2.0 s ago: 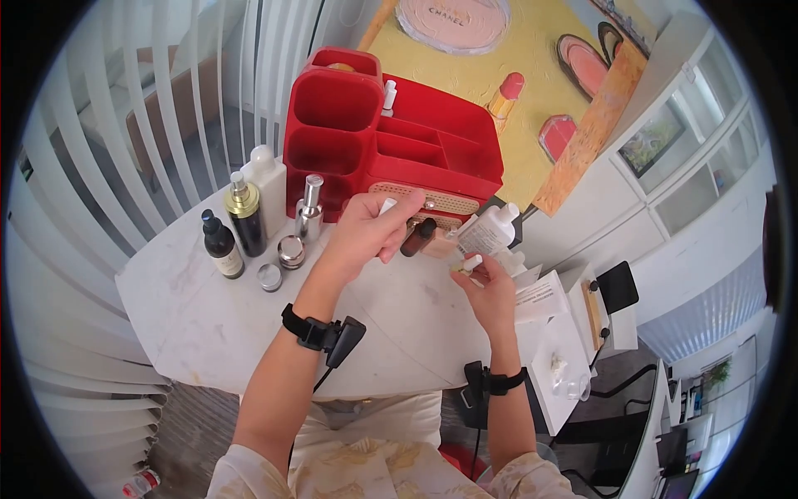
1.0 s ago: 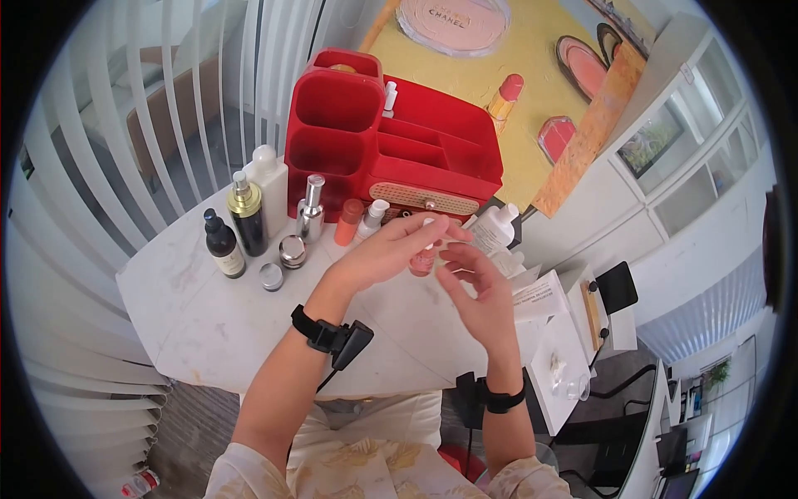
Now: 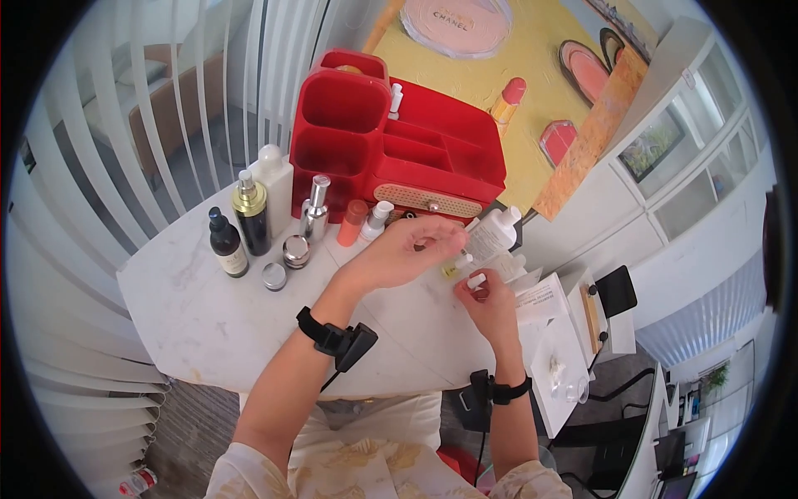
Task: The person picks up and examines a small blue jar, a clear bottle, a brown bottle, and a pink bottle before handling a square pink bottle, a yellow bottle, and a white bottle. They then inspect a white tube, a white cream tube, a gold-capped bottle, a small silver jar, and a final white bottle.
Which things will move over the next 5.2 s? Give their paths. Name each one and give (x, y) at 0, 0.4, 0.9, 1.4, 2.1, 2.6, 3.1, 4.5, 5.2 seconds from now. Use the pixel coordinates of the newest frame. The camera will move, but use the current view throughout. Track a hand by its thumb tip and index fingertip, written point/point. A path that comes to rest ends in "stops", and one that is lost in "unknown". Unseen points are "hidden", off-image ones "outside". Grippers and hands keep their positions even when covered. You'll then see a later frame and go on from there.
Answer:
white nail polish bottle: (397, 94) (397, 94) (397, 94) (420, 119) (468, 178) (426, 197) (421, 203) (452, 118) (434, 108)
clear nail polish bottle: (394, 107) (394, 107) (394, 107) (396, 93) (436, 159) (398, 202) (409, 205) (539, 128) (516, 134)
left hand: (456, 240)/(464, 240) (428, 198)/(423, 238) (415, 188)/(414, 234) (412, 188)/(416, 232) (388, 163)/(424, 176) (424, 220)/(437, 217) (436, 231)/(429, 214) (492, 144)/(477, 89) (478, 137)/(463, 85)
right hand: (462, 288)/(475, 280) (486, 254)/(498, 241) (411, 103)/(418, 86) (393, 91)/(399, 90) (459, 139)/(454, 136) (412, 191)/(403, 181) (401, 207)/(407, 191) (571, 129)/(555, 117) (511, 149)/(528, 115)

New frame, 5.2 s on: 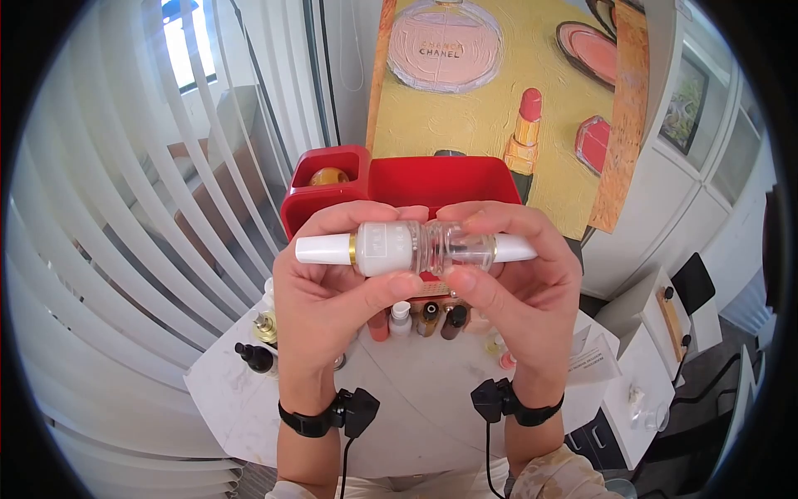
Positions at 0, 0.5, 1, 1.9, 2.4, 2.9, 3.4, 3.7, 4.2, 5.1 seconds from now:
white nail polish bottle: (364, 248) (380, 259) (351, 235) (384, 246) (378, 243) (375, 228) (419, 236) (427, 238) (389, 228) (319, 315)
clear nail polish bottle: (469, 248) (488, 245) (494, 239) (479, 240) (475, 243) (469, 239) (468, 215) (469, 215) (466, 240) (465, 280)
left hand: (411, 280)/(384, 209) (422, 287)/(395, 216) (307, 201)/(385, 215) (432, 282)/(399, 199) (421, 273)/(391, 199) (407, 252)/(382, 193) (441, 285)/(419, 216) (445, 282)/(421, 213) (420, 274)/(388, 197) (352, 345)/(303, 277)
right hand: (453, 285)/(471, 226) (465, 287)/(483, 226) (530, 204)/(485, 203) (492, 237)/(480, 208) (479, 255)/(476, 210) (470, 253)/(476, 212) (477, 235)/(483, 186) (476, 239)/(484, 196) (458, 260)/(463, 207) (442, 280)/(452, 224)

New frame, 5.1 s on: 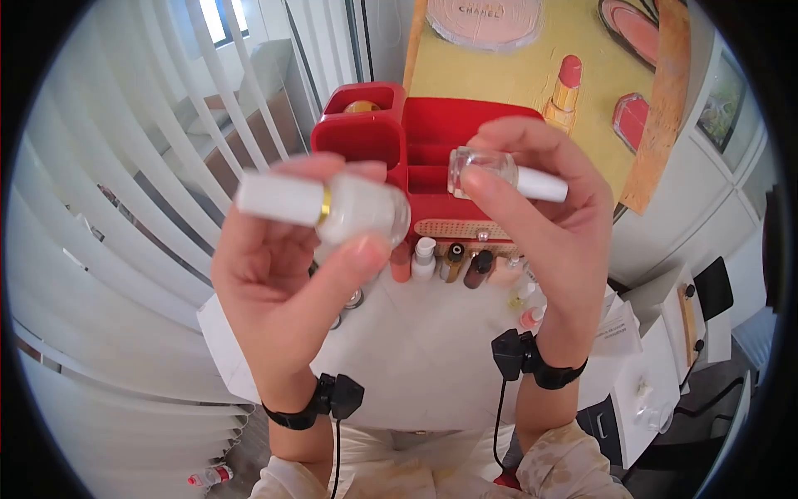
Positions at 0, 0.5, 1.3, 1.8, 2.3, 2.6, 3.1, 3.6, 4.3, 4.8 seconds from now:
white nail polish bottle: (337, 207) (382, 300) (392, 293) stops
clear nail polish bottle: (499, 177) (506, 172) (512, 176) (488, 182) (428, 281) (421, 295) stops
left hand: (369, 239)/(324, 163) (395, 317)/(384, 292) (380, 255)/(378, 258) (312, 225)/(341, 269) (329, 226)/(348, 265) (337, 220)/(347, 255) (330, 225)/(347, 263) (331, 222)/(352, 270) (386, 220)/(384, 250) (410, 233)/(397, 244)
right hand: (473, 186)/(487, 133) (487, 208)/(517, 148) (491, 210)/(525, 151) (453, 206)/(485, 159) (403, 302)/(417, 276) (407, 311)/(413, 290) (419, 296)/(422, 279) (490, 269)/(495, 262) (556, 157)/(560, 138) (572, 162)/(570, 147)

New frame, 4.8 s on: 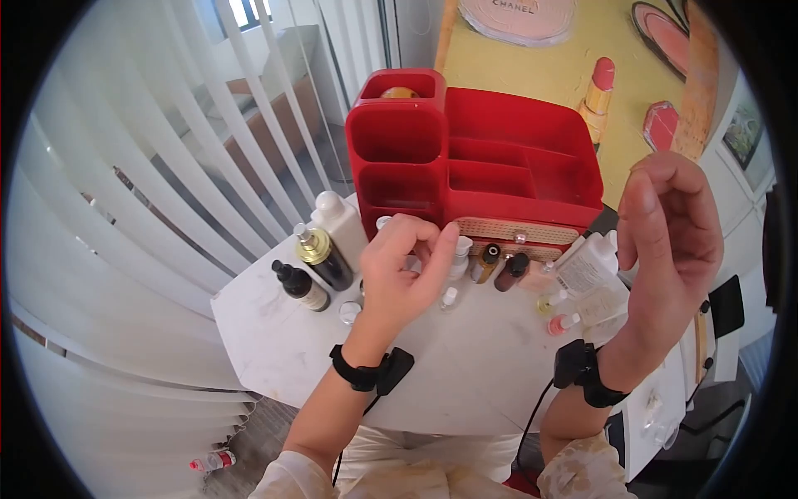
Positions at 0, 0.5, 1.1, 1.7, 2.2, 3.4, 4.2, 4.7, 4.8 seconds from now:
tall white lotion bottle: (340, 228) (340, 228) (340, 228) (353, 232) (322, 139) (471, 98) (469, 92) stops
left hand: (452, 232)/(438, 243) (358, 264)/(354, 275) (324, 222)/(297, 203) (353, 201)/(336, 188) (329, 53)/(279, 65) (490, 53)/(451, 52) (302, 204)/(274, 189) (317, 302)/(299, 276) (316, 301)/(297, 279)
right hand: (640, 177)/(636, 161) (680, 192)/(674, 168) (709, 206)/(705, 182) (726, 224)/(728, 198) (733, 230)/(733, 205) (735, 228)/(731, 211) (747, 231)/(742, 205) (735, 233)/(733, 208) (732, 232)/(730, 207)

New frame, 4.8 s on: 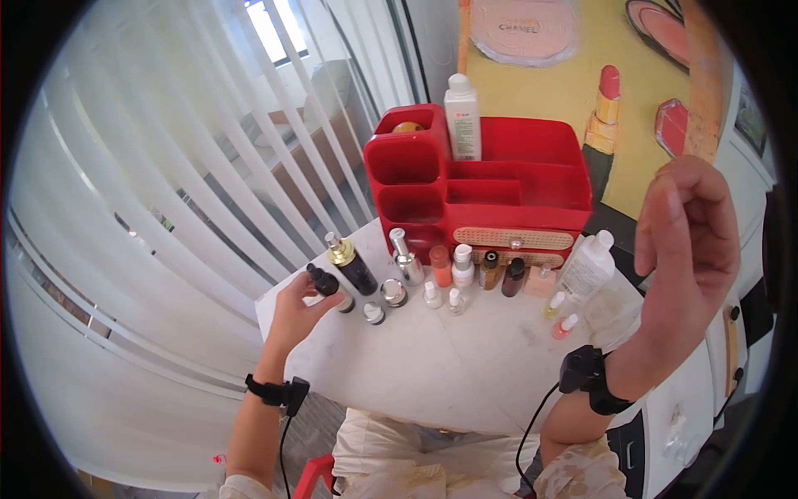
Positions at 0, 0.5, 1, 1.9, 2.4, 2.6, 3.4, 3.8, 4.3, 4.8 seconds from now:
dark spray bottle with white label: (329, 287) (360, 243) (540, 144) (506, 119) (492, 126) stops
black bottle with gold cap: (350, 264) (350, 264) (350, 264) (350, 264) (350, 264) (350, 264) (341, 255) (470, 89) (519, 125) (520, 125)
left hand: (340, 297)/(326, 280) (377, 256)/(358, 224) (412, 170)/(404, 162) (272, 242)/(290, 248) (276, 244)/(294, 248) (276, 245)/(296, 251) (280, 246)/(301, 253) (281, 247)/(302, 254) (284, 248)/(304, 252) (290, 247)/(308, 250)
right hand: (664, 187)/(661, 163) (485, 269)/(490, 183) (523, 176)/(550, 129) (496, 131)/(517, 105) (486, 140)/(501, 122) (486, 144)/(504, 119) (321, 265)/(334, 232) (456, 67)/(487, 50) (505, 113)/(526, 99) (512, 104)/(537, 88)

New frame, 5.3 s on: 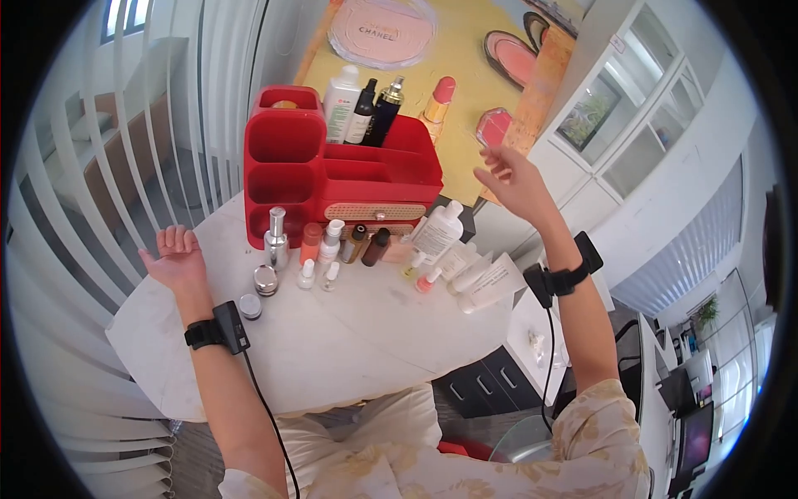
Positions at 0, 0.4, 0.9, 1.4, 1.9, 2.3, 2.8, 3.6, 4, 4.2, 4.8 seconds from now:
large white tube: (491, 286) (494, 286) (492, 286) (540, 242) (439, 105) (405, 117) stops
small pale cream tube: (456, 261) (456, 261) (456, 261) (456, 261) (456, 261) (456, 261) (456, 261) (459, 257) (475, 163) (444, 126) (420, 135)
right hand: (478, 173)/(485, 157) (506, 273)/(510, 252) (499, 280)/(502, 258) (560, 223)/(567, 229) (457, 90)/(461, 96) (420, 98)/(427, 105) (416, 85)/(431, 110) (475, 249)/(479, 240) (495, 140)/(504, 142) (457, 107)/(468, 106) (421, 116)/(431, 115)

